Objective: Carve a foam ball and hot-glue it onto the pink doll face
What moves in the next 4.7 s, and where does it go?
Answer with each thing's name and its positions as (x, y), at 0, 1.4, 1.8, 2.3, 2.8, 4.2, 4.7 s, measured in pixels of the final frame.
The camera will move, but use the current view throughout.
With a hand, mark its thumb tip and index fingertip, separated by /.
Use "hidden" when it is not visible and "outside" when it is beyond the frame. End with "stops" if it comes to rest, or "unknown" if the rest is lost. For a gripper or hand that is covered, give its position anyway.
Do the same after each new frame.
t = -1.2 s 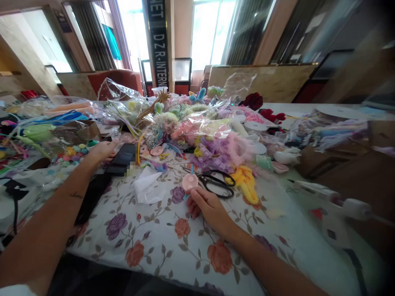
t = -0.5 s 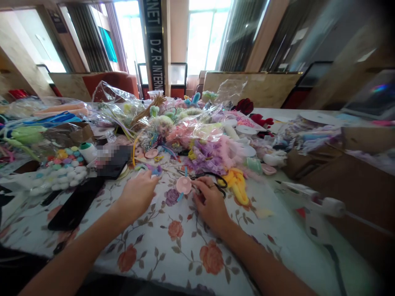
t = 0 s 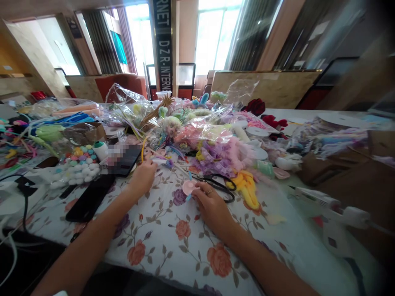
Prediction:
pink doll face with blue stick: (189, 187) (191, 181) (181, 176) (191, 185) (191, 197) (197, 188) (191, 187)
white fabric piece: (156, 164) (151, 173) stops
left hand: (152, 167)/(157, 167) (191, 191)/(195, 194) (184, 182)/(184, 186) (188, 183)/(184, 184) (187, 185)/(185, 185) (186, 183)/(189, 179) (186, 184)/(188, 187)
right hand: (199, 195)/(190, 195) (198, 195)/(194, 196) (207, 185)/(205, 190) (195, 193)/(195, 177) (189, 201)/(192, 196) (201, 187)/(199, 188) (199, 187)/(198, 188)

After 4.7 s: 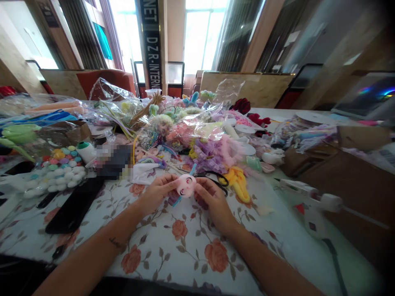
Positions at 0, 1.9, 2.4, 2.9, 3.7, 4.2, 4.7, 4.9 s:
pink doll face with blue stick: (186, 185) (163, 174) hidden hidden hidden hidden hidden hidden
white foam ball: hidden hidden (264, 153) (293, 115) (178, 178) (178, 177) (174, 173) (179, 179)
green utility knife: hidden hidden hidden hidden hidden hidden (206, 139) (222, 205)
left hand: (181, 182)/(183, 186) (164, 170)/(165, 168) (173, 176)/(178, 169) (178, 177)/(182, 167) (181, 182)/(182, 167) (181, 183)/(183, 168) (180, 178)/(176, 165) (186, 186)/(181, 168)
right hand: (195, 185)/(193, 185) (260, 155)/(262, 154) (256, 149)/(260, 153) (289, 110)/(296, 110) (187, 153)/(180, 151) (186, 152)/(185, 153) (209, 135)/(216, 131) (207, 172)/(211, 172)

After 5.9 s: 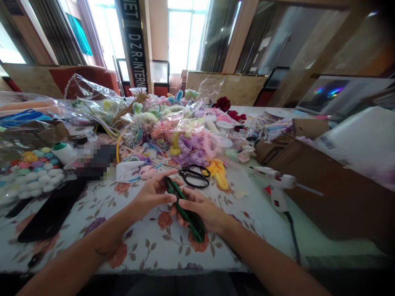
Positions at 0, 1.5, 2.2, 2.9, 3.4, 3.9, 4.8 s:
white foam ball: hidden (171, 198) (173, 194) (156, 185) (157, 189) stops
green utility knife: (184, 209) (179, 195) (194, 179) (182, 185) (185, 199) (184, 202) (181, 207)
left hand: (177, 197)/(178, 172) (173, 191)/(167, 162) (176, 206)/(177, 187) (158, 192)/(153, 178) (158, 195)/(156, 183) stops
right hand: (179, 201)/(172, 194) (181, 196)/(183, 204) (195, 175)/(195, 182) (183, 192)/(184, 197) (186, 208)/(185, 207) (182, 213)/(184, 215) (182, 215)/(184, 218)

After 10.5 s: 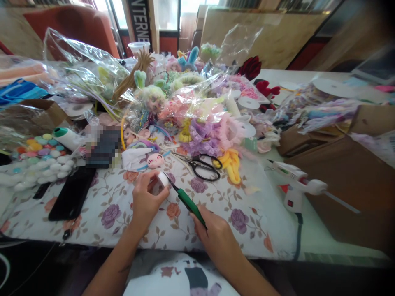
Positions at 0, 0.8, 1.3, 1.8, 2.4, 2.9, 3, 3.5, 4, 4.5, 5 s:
white foam ball: (163, 178) (163, 179) (162, 178) (161, 176) (160, 177) (160, 175) (160, 174) (159, 176) (156, 175) (161, 176) (165, 177)
green utility knife: (189, 202) (186, 200) (183, 198) (186, 201) (179, 199) (180, 198) (182, 199) (177, 195) (180, 197) (191, 188) (188, 185)
small white foam slice: hidden hidden hidden hidden hidden hidden hidden hidden (173, 178) (173, 178) (163, 168)
left hand: (165, 185)/(160, 173) (165, 185)/(160, 173) (164, 184)/(159, 173) (164, 181)/(157, 171) (162, 181)/(156, 172) (162, 178)/(156, 169) (162, 178)/(155, 170) (160, 177)/(156, 171) (157, 177)/(153, 170) (159, 183)/(154, 172) (174, 174)/(178, 160)
right hand: (194, 213)/(193, 215) (192, 212)/(192, 212) (189, 208)/(188, 206) (192, 212)/(192, 212) (185, 211)/(185, 204) (187, 209)/(188, 212) (189, 212)/(189, 214) (181, 205)/(183, 206) (186, 210)/(187, 209) (196, 195)/(195, 189) (204, 195)/(197, 185)

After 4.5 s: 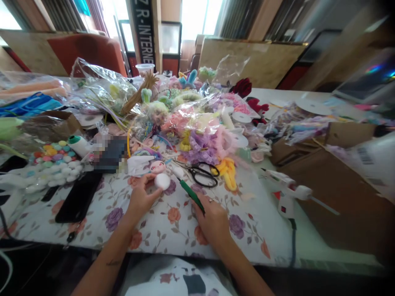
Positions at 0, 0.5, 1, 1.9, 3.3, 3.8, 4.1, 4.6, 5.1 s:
pink doll face with blue stick: (158, 167) (158, 167) (158, 167) (158, 167) (158, 167) (158, 167) (158, 167) (157, 166) (151, 158)
green utility knife: (191, 192) (188, 190) (198, 187) (191, 188) (197, 186) (202, 183) (197, 162) stops
small white foam slice: (178, 173) (167, 168) (156, 162) (156, 146) (157, 143) stops
left hand: (161, 188)/(157, 177) (176, 178)/(179, 166) (157, 159)/(157, 158) (156, 144)/(155, 142) (175, 187)/(178, 180) (165, 180)/(165, 173) (155, 172)/(157, 169) (157, 170)/(157, 161) (153, 163)/(147, 151)
right hand: (195, 199)/(194, 194) (203, 199)/(196, 190) (209, 198)/(204, 188) (199, 195)/(201, 185) (201, 190)/(203, 208) (208, 199)/(200, 187) (206, 168)/(198, 160) (192, 178)/(188, 173) (197, 177)/(191, 170)

